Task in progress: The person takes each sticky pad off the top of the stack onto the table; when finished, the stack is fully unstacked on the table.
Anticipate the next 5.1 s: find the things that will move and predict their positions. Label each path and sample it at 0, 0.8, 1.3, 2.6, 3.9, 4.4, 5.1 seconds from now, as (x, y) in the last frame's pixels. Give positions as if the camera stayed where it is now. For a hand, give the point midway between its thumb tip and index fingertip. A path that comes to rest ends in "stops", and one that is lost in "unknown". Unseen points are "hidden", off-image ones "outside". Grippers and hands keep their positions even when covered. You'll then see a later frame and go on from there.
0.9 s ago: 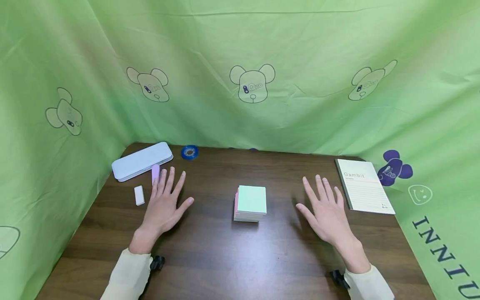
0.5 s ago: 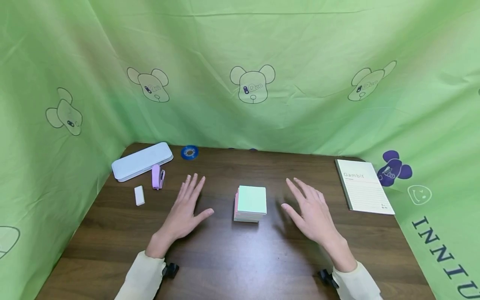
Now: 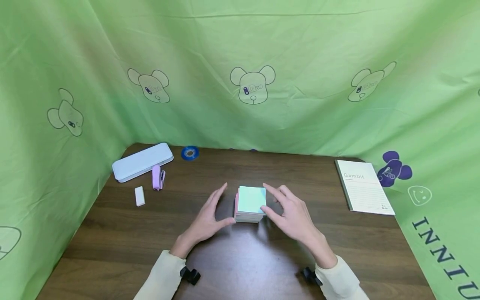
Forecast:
mint blue-green sticky pad: (252, 200) (252, 199) (252, 200) (279, 172) (277, 165) stops
left hand: (233, 202) (243, 209) stops
right hand: (267, 198) (255, 202) (256, 202) (282, 173) (285, 165) (284, 168) (262, 193)

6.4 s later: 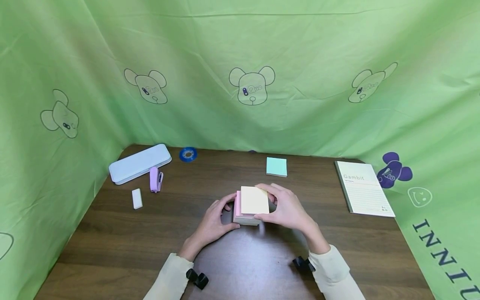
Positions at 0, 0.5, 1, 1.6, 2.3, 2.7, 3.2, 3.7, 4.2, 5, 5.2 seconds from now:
cream yellow sticky pad: (254, 200) (261, 198) (284, 187) (304, 179) (300, 175) (299, 170) stops
right hand: (258, 204) (265, 201) (289, 189) (309, 181) (305, 178) (304, 171) (307, 172) (302, 179) (276, 192) (251, 206) (251, 208)

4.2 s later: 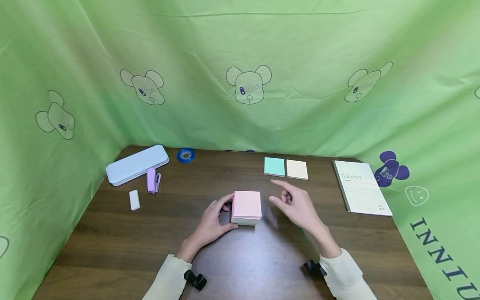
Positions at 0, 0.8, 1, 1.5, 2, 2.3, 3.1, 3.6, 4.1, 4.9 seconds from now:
pink sticky pad: (247, 204) (247, 204) (247, 204) (250, 204) (272, 196) (293, 191) (320, 186) (320, 186) (320, 175) (319, 171)
right hand: (274, 191) (249, 206) (249, 207) (251, 208) (274, 198) (296, 193) (324, 189) (325, 191) (326, 181) (326, 178)

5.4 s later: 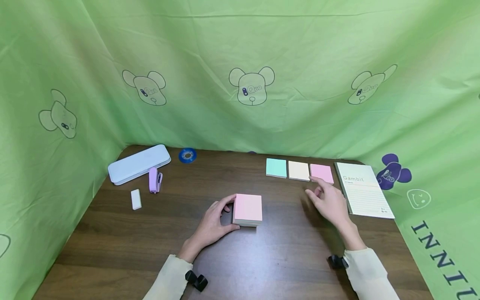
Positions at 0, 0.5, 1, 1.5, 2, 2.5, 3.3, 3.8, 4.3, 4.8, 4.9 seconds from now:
pink sticky pad: (248, 208) (248, 208) (248, 208) (249, 207) (262, 195) (275, 189) stops
right hand: (313, 185) (286, 197) (259, 208) (252, 210) (266, 198) (279, 191) (282, 191) (283, 192) (280, 191) (267, 201) (262, 204)

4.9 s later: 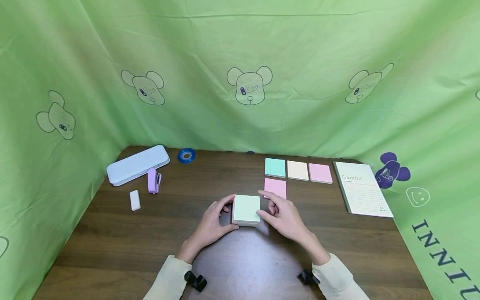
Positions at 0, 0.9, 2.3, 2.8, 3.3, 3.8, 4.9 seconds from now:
pale green sticky pad: (247, 208) (247, 208) (300, 196) stops
right hand: (261, 204) (251, 212) (305, 199) (307, 197) (307, 194) (306, 193) (258, 208)

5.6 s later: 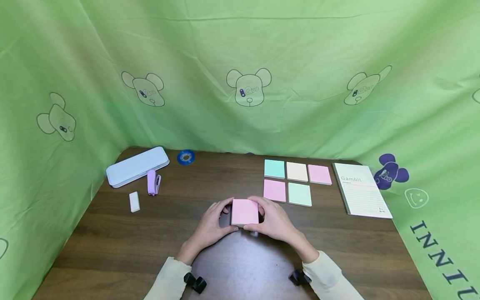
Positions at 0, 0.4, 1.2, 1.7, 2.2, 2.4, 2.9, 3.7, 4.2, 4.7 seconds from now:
pink sticky pad: (245, 212) (257, 211) (302, 206) (325, 199) (325, 200) (324, 197) stops
right hand: (250, 215) (262, 215) (308, 209) (331, 202) (332, 203) (332, 202) (332, 199) (302, 201) (276, 208) (255, 216)

